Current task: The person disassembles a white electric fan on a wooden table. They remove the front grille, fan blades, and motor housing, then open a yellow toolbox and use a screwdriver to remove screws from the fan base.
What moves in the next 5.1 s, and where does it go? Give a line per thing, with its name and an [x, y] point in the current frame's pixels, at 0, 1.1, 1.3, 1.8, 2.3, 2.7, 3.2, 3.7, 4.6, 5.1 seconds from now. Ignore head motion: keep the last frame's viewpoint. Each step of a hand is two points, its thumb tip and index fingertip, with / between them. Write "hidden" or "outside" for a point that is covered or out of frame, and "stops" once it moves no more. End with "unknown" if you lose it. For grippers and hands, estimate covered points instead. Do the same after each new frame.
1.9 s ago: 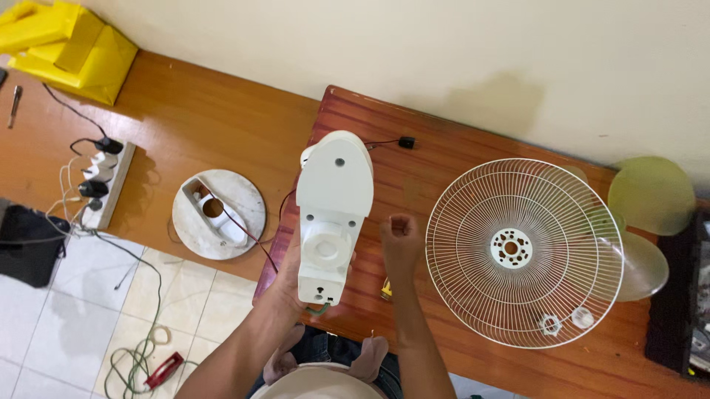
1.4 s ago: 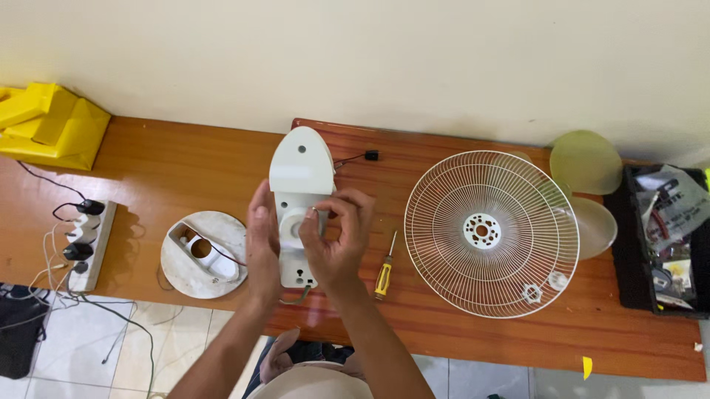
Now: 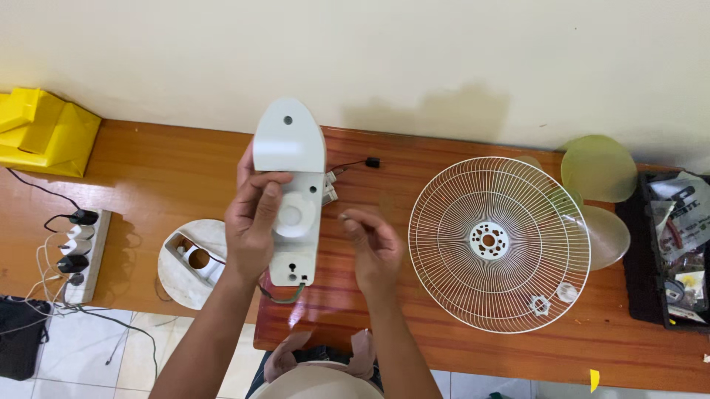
white fan stand with motor: [293, 184] [296, 214] [290, 219] [282, 225] [291, 227] [281, 203] [280, 200] [268, 210] [270, 239] [305, 234]
yellow-handled screwdriver: [377, 275] [377, 275] [377, 275] [377, 275] [377, 275] [377, 275] [377, 275] [368, 244] hidden hidden
small metal screw: [343, 217] [327, 228] [324, 230] [324, 226] [333, 226] hidden hidden hidden hidden hidden
left hand: [276, 189]/[291, 185] [292, 238]/[273, 199] [291, 247]/[264, 205] [301, 270]/[257, 221] [309, 268]/[268, 220] [298, 239]/[256, 194] [298, 237]/[255, 192] [286, 233]/[242, 198] [307, 244]/[276, 186] [313, 270]/[285, 218]
right hand: [347, 228]/[347, 218] [360, 224]/[361, 218] [343, 234]/[344, 223] [332, 240]/[331, 227] [339, 236]/[339, 224] [361, 219]/[361, 215] [368, 242]/[372, 232] [364, 265]/[379, 251] [247, 295]/[305, 275] [216, 366]/[264, 384]

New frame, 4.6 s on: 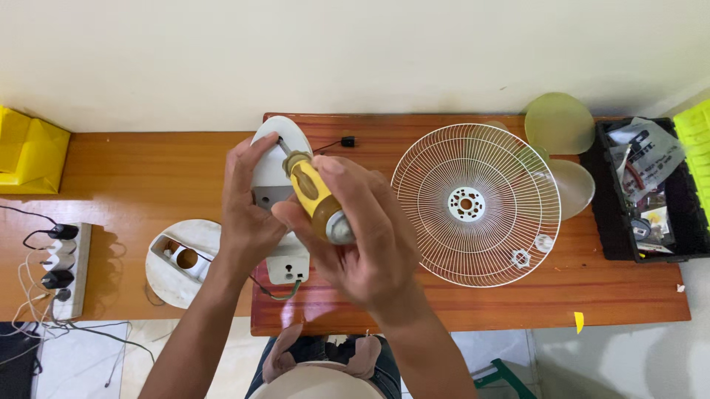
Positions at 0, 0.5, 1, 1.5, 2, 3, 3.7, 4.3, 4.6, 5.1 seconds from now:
white fan stand with motor: [275, 191] [308, 179] [313, 241] [283, 216] [272, 191] [320, 196] [358, 219] [338, 228] [353, 218] [398, 211]
yellow-handled screwdriver: [307, 183] [366, 332] outside [427, 327] [346, 215] [469, 211] [506, 205] [490, 199] [509, 206] [565, 211]
left hand: [309, 195]/[276, 137] [319, 214]/[288, 165] [352, 262]/[278, 244] [317, 240]/[260, 236] [307, 215]/[255, 207] [366, 212]/[343, 192] [424, 243]/[419, 221] [327, 220]/[315, 217] [341, 211]/[325, 204] [470, 247]/[468, 204]
right hand: [273, 214]/[330, 165] [256, 272]/[310, 250] [364, 358]/[405, 357] [348, 305]/[352, 278] [326, 249]/[327, 232] [423, 243]/[410, 233] [432, 245]/[435, 228] [424, 231]/[435, 226] [432, 231]/[445, 225] [474, 241]/[469, 230]

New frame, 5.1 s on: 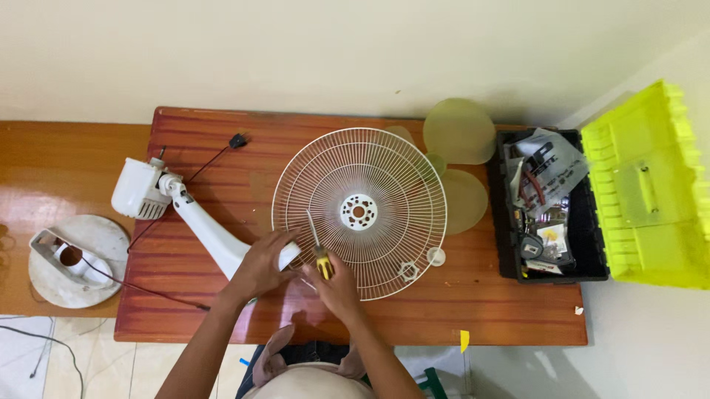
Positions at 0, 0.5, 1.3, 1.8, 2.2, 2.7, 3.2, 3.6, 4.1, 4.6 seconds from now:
white fan stand with motor: [205, 231] [217, 204] [220, 204] [224, 223] [216, 237] [188, 253] [160, 282] [153, 292] [153, 290] [125, 280]
yellow-handled screwdriver: [319, 250] [327, 263] [317, 261] [352, 264] [281, 256] [255, 269] [275, 230] [280, 224] [289, 232] [276, 234]
left hand: [298, 274]/[298, 227] [286, 232]/[280, 209] [293, 254]/[283, 211] [297, 283]/[293, 249] [216, 225]/[201, 221] [185, 206]/[176, 199] [189, 253]/[193, 243] [196, 273]/[209, 259] [207, 275]/[217, 267] [220, 265]/[212, 209]
right hand: [304, 267]/[313, 253] [333, 278]/[329, 263] [333, 268]/[323, 261] [359, 270]/[351, 267] [279, 274]/[282, 264] [250, 286]/[262, 277] [261, 247]/[266, 246] [262, 239]/[270, 234] [269, 248]/[278, 243] [254, 249]/[271, 245]

